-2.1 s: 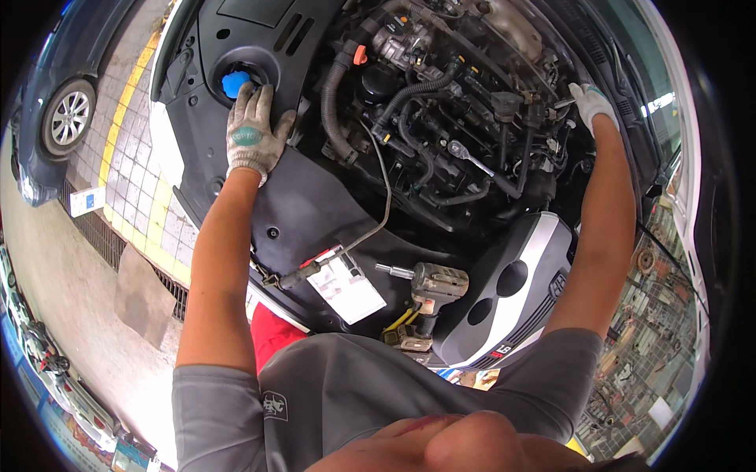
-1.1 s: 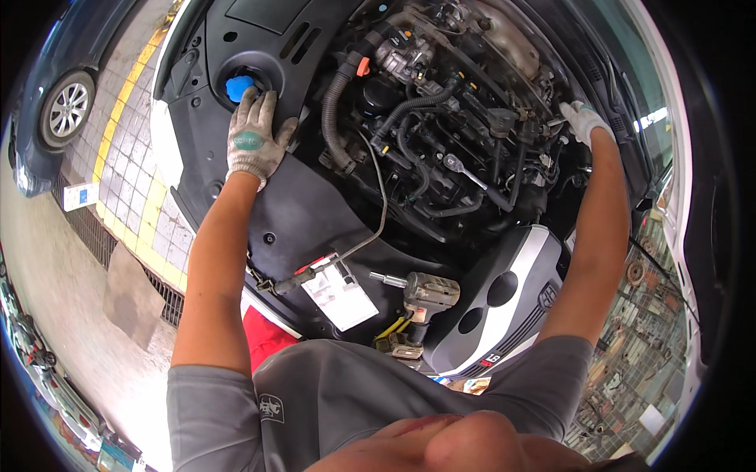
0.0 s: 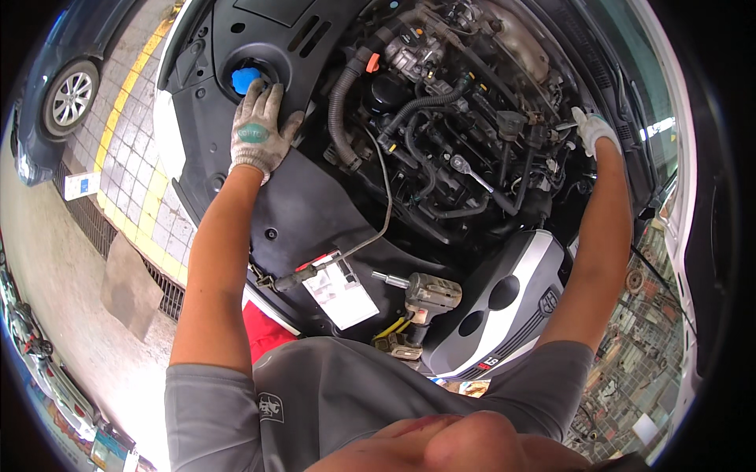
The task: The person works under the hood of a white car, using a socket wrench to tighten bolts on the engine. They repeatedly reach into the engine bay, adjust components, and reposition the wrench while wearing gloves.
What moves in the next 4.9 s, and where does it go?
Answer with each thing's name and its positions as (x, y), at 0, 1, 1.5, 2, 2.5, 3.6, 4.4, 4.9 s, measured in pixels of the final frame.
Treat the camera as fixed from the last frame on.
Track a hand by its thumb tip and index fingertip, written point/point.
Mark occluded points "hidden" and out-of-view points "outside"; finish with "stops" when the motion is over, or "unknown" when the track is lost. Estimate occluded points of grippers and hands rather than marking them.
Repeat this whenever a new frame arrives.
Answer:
chrome ratchet wrench with black grip: (486, 184) (486, 184) (486, 184) (486, 184) (486, 184) (486, 184) (540, 166) (581, 125)
right hand: (575, 123)/(581, 119) (575, 112)/(579, 118) (572, 117)/(572, 117) (578, 116)/(580, 118) (578, 125)/(575, 122) (582, 118)/(585, 119) (547, 172)/(550, 152) (584, 142)/(588, 123)

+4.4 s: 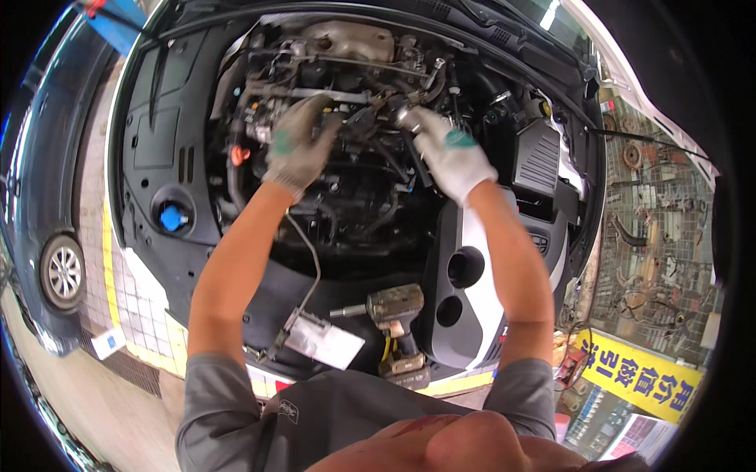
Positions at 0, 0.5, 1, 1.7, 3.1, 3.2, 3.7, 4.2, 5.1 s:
chrome ratchet wrench with black grip: (423, 135) (452, 64) (449, 64) (462, 65) (474, 82) (466, 84) (471, 85) (481, 89) (471, 78)
left hand: (334, 119)/(327, 98) (446, 78)/(434, 70) (444, 78)/(433, 79) (436, 87)/(445, 75) (437, 74)/(431, 65) (433, 74)/(432, 65) (445, 71)/(429, 68) (442, 76)/(430, 66) (435, 75)/(428, 66)
right hand: (422, 137)/(421, 117) (462, 78)/(455, 58) (462, 83)/(462, 62) (479, 81)/(461, 50) (484, 98)/(488, 95) (474, 110)/(481, 100) (472, 95)/(471, 98) (494, 103)/(492, 91) (479, 94)/(481, 81)

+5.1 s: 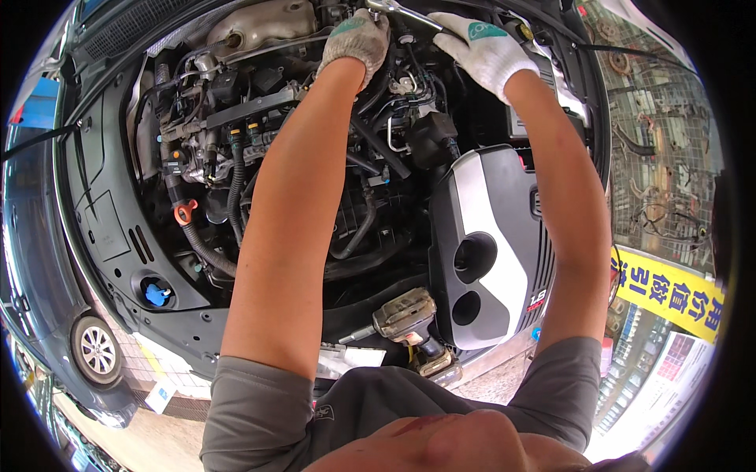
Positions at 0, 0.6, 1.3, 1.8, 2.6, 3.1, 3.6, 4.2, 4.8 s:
chrome ratchet wrench with black grip: (423, 19) (404, 19) (447, 23) (435, 24) (456, 15) (429, 31) (456, 22) (444, 17) (431, 16)
left hand: (378, 28)/(367, 19) (394, 21)/(374, 20) (397, 36)/(379, 26) (388, 17)/(368, 24) (409, 20)/(387, 23) (389, 20)/(367, 24) (408, 17)/(387, 23) (391, 21)/(373, 24) (384, 16)/(373, 16)
right hand: (440, 38)/(437, 21) (418, 41)/(393, 10) (459, 37)/(460, 39) (446, 38)/(461, 29) (466, 22)/(469, 13) (439, 44)/(455, 41) (465, 36)/(473, 37) (457, 26)/(461, 26) (445, 28)/(454, 27)

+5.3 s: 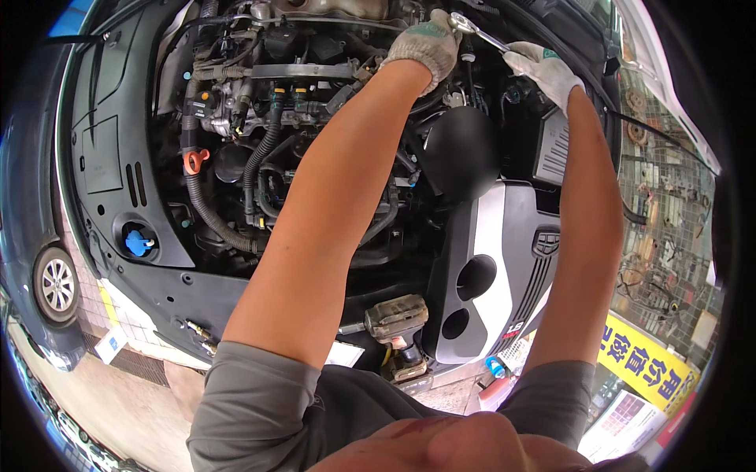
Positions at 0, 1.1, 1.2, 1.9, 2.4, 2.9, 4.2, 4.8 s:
left hand: (450, 31)/(430, 28) (433, 32)/(431, 17) (432, 35)/(433, 17) (441, 26)/(423, 22) (424, 31)/(421, 9) (442, 46)/(434, 42) (429, 47)/(433, 32) (434, 52)/(441, 40)
right hand: (505, 48)/(503, 46) (497, 57)/(500, 56) (497, 57)/(500, 56) (492, 50)/(500, 53) (484, 51)/(491, 52) (438, 14)/(455, 26) outside (439, 5)/(451, 22)

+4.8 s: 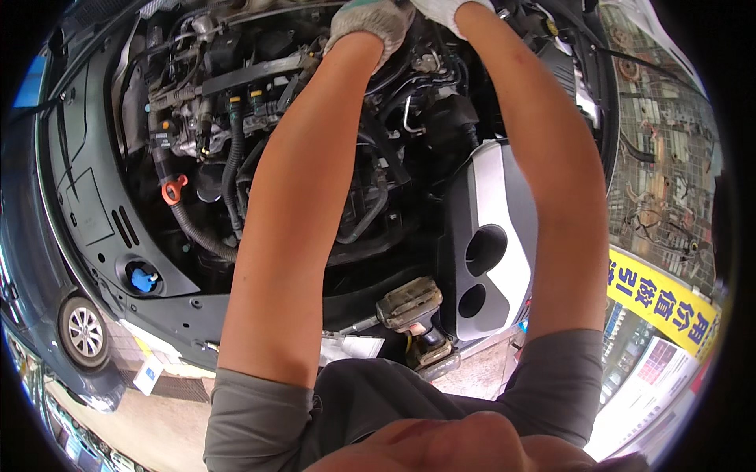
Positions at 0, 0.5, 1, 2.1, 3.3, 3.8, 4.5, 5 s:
chrome ratchet wrench with black grip: hidden hidden hidden hidden hidden (667, 80) (396, 376) (385, 355)
long metal socket extension: hidden hidden hidden hidden hidden outside (298, 382) (292, 340)
left hand: (400, 17)/(405, 3) (390, 13)/outside (397, 6)/outside (394, 8)/outside outside outside (274, 436)/(249, 436) (302, 420)/(284, 409)

